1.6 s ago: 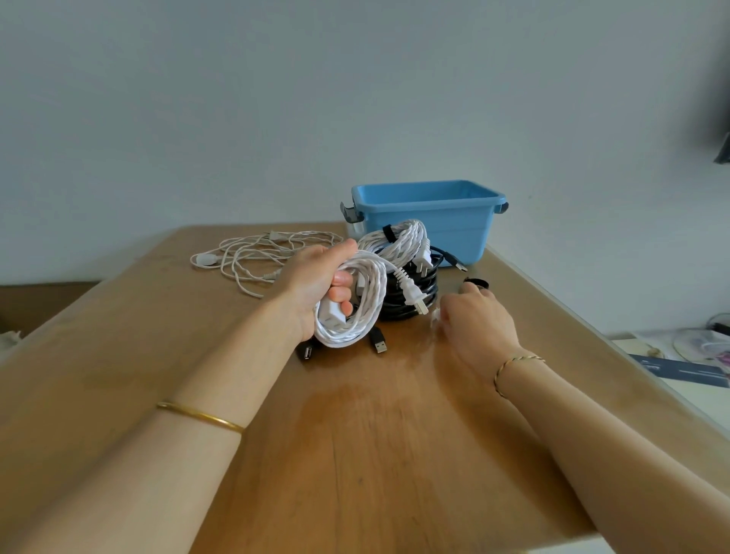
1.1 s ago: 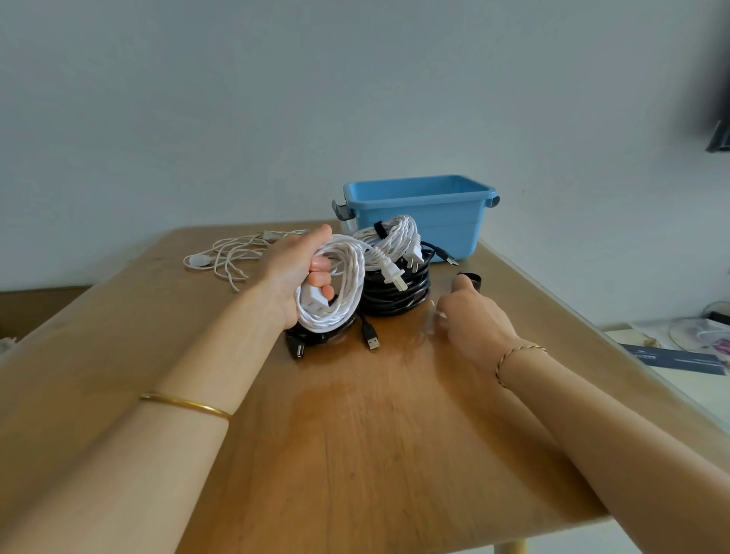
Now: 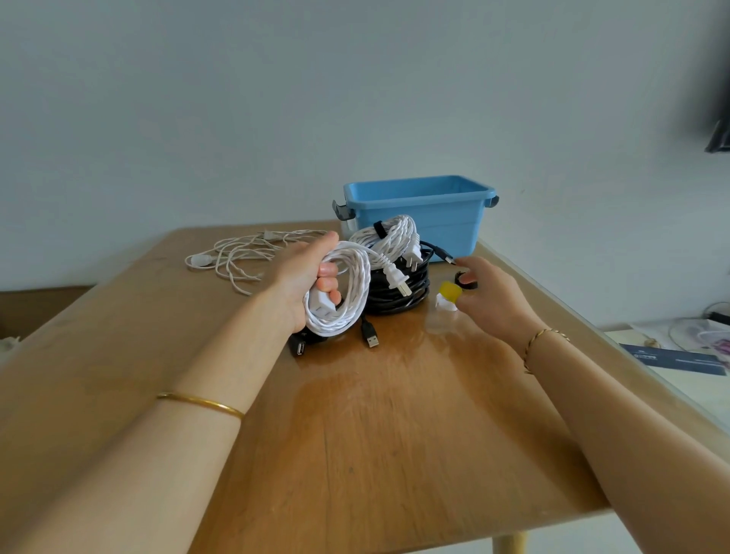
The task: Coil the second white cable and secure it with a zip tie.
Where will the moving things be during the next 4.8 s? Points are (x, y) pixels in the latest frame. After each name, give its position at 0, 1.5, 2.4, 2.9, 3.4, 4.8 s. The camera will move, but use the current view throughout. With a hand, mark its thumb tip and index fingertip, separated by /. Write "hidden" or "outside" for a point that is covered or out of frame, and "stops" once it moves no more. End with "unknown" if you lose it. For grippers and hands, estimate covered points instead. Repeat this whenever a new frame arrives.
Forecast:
thick white extension cord: (339, 288) (287, 310) (289, 317) (287, 312) (294, 313) (293, 315)
yellow cable tie strap: (451, 291) (300, 291) (302, 295) (301, 294) (300, 284) (306, 248)
left hand: (339, 236)/(335, 251) (307, 261)/(296, 274) (307, 267)/(300, 274) (291, 242)/(314, 270) (305, 295)/(317, 277) (298, 270)/(287, 272)
right hand: (457, 296)/(454, 256) (301, 288)/(302, 290) (309, 279)/(301, 280) (307, 289)/(296, 291) (309, 285)/(299, 288) (306, 231)/(309, 232)

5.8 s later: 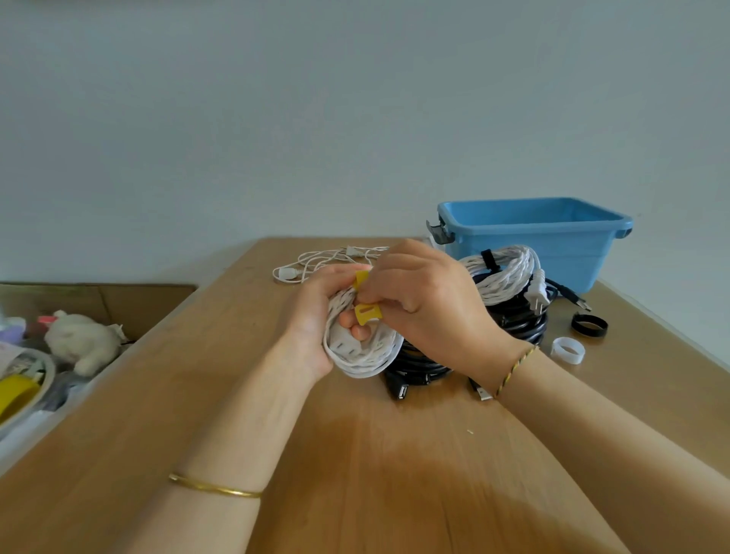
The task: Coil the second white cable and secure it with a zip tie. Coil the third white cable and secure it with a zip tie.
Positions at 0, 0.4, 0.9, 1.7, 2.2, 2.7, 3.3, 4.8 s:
thick white extension cord: (362, 340) (361, 343) (369, 338) (383, 330) (371, 320) (414, 305) (422, 351) (416, 353)
thin white extension cord: (325, 259) (325, 259) (325, 259) (325, 259) (325, 259) (325, 259) (361, 279) (271, 295)
yellow cable tie strap: (366, 302) (369, 311) (380, 314) (395, 271) (378, 270) (429, 267) (422, 319) hidden
left hand: (362, 276)/(367, 272) (368, 281)/(364, 281) (383, 287)/(376, 284) (399, 277)/(396, 271) (379, 276)/(358, 242) (342, 245)/(349, 253) (325, 310)/(343, 285) (266, 254)/(281, 264)
right hand: (376, 296)/(363, 300) (388, 295)/(361, 292) (375, 301)/(377, 279) (395, 284)/(408, 251) (366, 283)/(373, 263) (421, 270)/(441, 268) (418, 319)/(422, 310) (232, 314)/(230, 353)

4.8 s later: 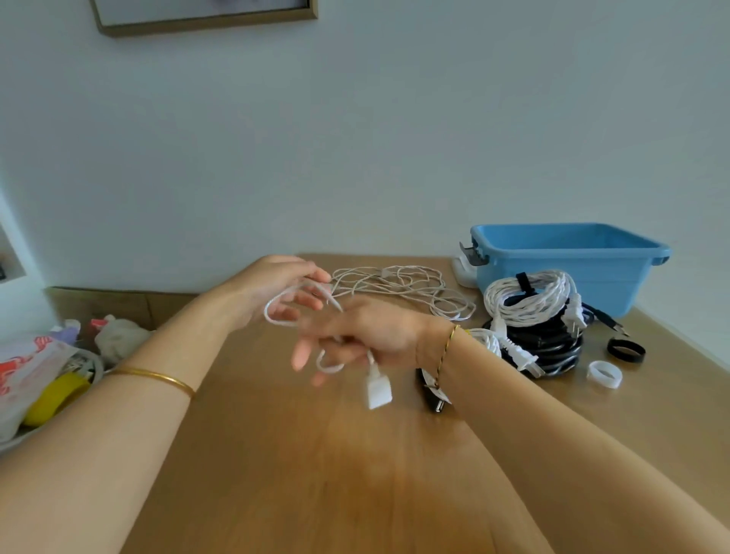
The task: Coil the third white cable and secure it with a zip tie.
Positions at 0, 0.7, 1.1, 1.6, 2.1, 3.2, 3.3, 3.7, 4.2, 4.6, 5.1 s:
thin white extension cord: (328, 308) (361, 220) (394, 275) (332, 344) (339, 348) (358, 335) (363, 313) (352, 245) (340, 258) (380, 273) (311, 238)
left hand: (318, 271)/(331, 280) (247, 141)/(252, 141) (341, 209)/(346, 222) (296, 265)/(305, 279) (398, 272)/(391, 280) (335, 227)/(352, 210) (356, 233)/(368, 245) (351, 193)/(389, 199) (314, 206)/(336, 196) (364, 232)/(380, 259) (276, 193)/(291, 182)
right hand: (296, 324)/(295, 358) (519, 191)/(491, 201) (432, 191)/(409, 196) (366, 219)/(360, 244) (383, 228)/(377, 231) (340, 264)/(354, 276) (358, 243)/(362, 256) (369, 215)/(369, 224) (347, 268)/(344, 273) (387, 228)/(383, 234) (340, 280)/(339, 298)

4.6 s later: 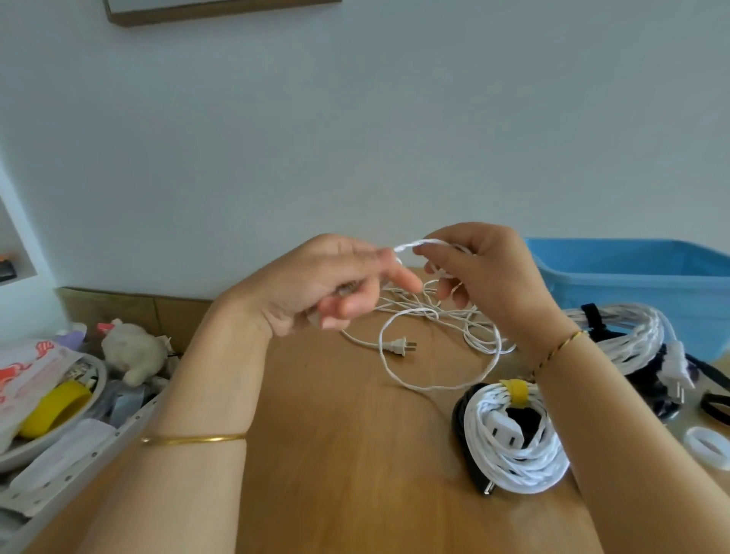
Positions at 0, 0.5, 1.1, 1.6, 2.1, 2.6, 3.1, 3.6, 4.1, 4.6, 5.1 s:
thin white extension cord: (416, 311) (326, 259) (365, 278) (319, 243) (356, 286) (331, 236) (327, 243) (351, 251) (313, 236) (340, 249) (318, 228)
left hand: (395, 254)/(416, 289) (285, 198)/(304, 186) (391, 233)/(422, 284) (297, 189)/(315, 178) (375, 243)/(396, 280) (335, 193)/(379, 185) (315, 209)/(343, 218) (367, 198)/(428, 239) (312, 210)/(333, 224) (350, 196)/(402, 223) (290, 182)/(331, 176)
right hand: (423, 246)/(417, 253) (361, 312)/(359, 334) (410, 236)/(409, 239) (360, 330)/(331, 323) (402, 239)/(401, 240) (376, 271)/(376, 299) (354, 292)/(362, 309) (417, 225)/(405, 231) (341, 301)/(351, 327) (400, 241)/(386, 253) (350, 304)/(346, 321)

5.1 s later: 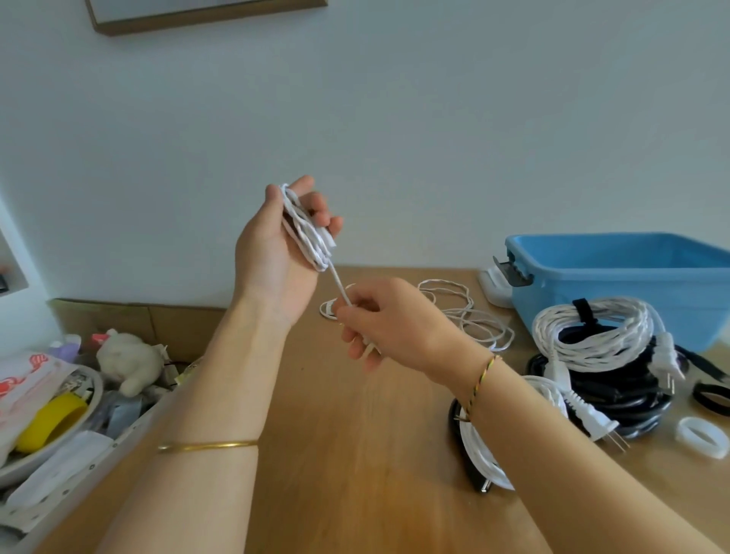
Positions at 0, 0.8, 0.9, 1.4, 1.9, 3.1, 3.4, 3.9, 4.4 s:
thin white extension cord: (309, 232) (356, 306) (357, 309) (411, 297) (531, 301) (635, 332) (561, 325) (445, 261) (430, 241)
white cable tie strap: (703, 437) (703, 437) (703, 437) (703, 437) hidden (715, 476) (668, 381) (454, 265) hidden
left hand: (279, 187)/(320, 179) (361, 213)/(404, 295) (362, 215)/(406, 294) (401, 210)/(451, 259) (558, 262)/(556, 255) (622, 277)/(623, 306) (550, 258)/(545, 286) (427, 207)/(426, 235) (419, 206)/(413, 236)
right hand: (343, 307)/(340, 324) (333, 268)/(352, 267) (346, 266)/(360, 268) (408, 228)/(425, 238) (556, 222)/(572, 228) (722, 477)/outside (656, 365)/(686, 380) (460, 257)/(462, 262) (441, 269)/(424, 272)

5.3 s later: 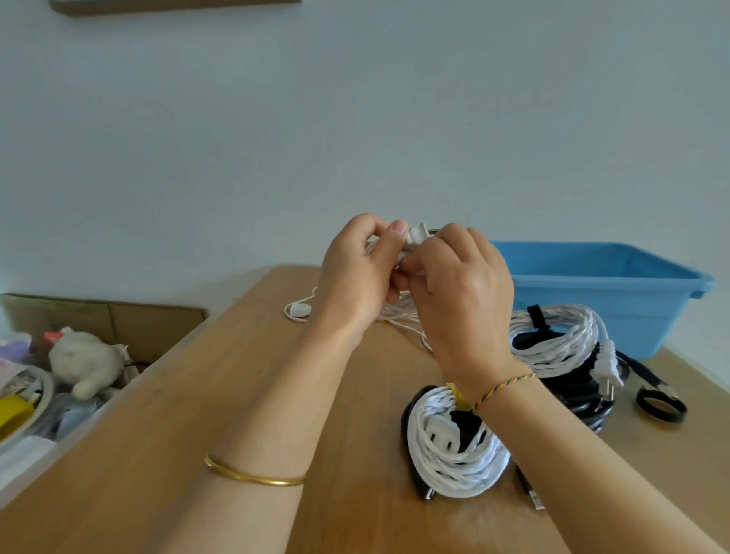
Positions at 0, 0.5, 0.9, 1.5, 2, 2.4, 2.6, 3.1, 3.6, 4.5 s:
thin white extension cord: (401, 254) (387, 252) (392, 263) (407, 284) (418, 290) (415, 293) (417, 300) (422, 304) (432, 303) (398, 295)
white cable tie strap: hidden (409, 256) (396, 247) (407, 249) (429, 238) (425, 260) (430, 271) (434, 277) (449, 287) (397, 264)
left hand: (397, 222)/(398, 246) (370, 212)/(382, 219) (370, 212)/(387, 233) (391, 233)/(389, 245) (421, 242)/(413, 252) (423, 269)/(408, 260) (426, 277)/(407, 268) (431, 284)/(413, 265) (443, 290)/(433, 251) (399, 265)/(371, 241)
right hand: (425, 262)/(423, 273) (411, 259)/(404, 247) (418, 249)/(410, 243) (419, 231)/(410, 234) (430, 226)/(420, 229) (424, 243)/(415, 243) (424, 253)/(414, 254) (425, 260)/(416, 257) (426, 264)/(439, 247) (428, 245)/(412, 277)

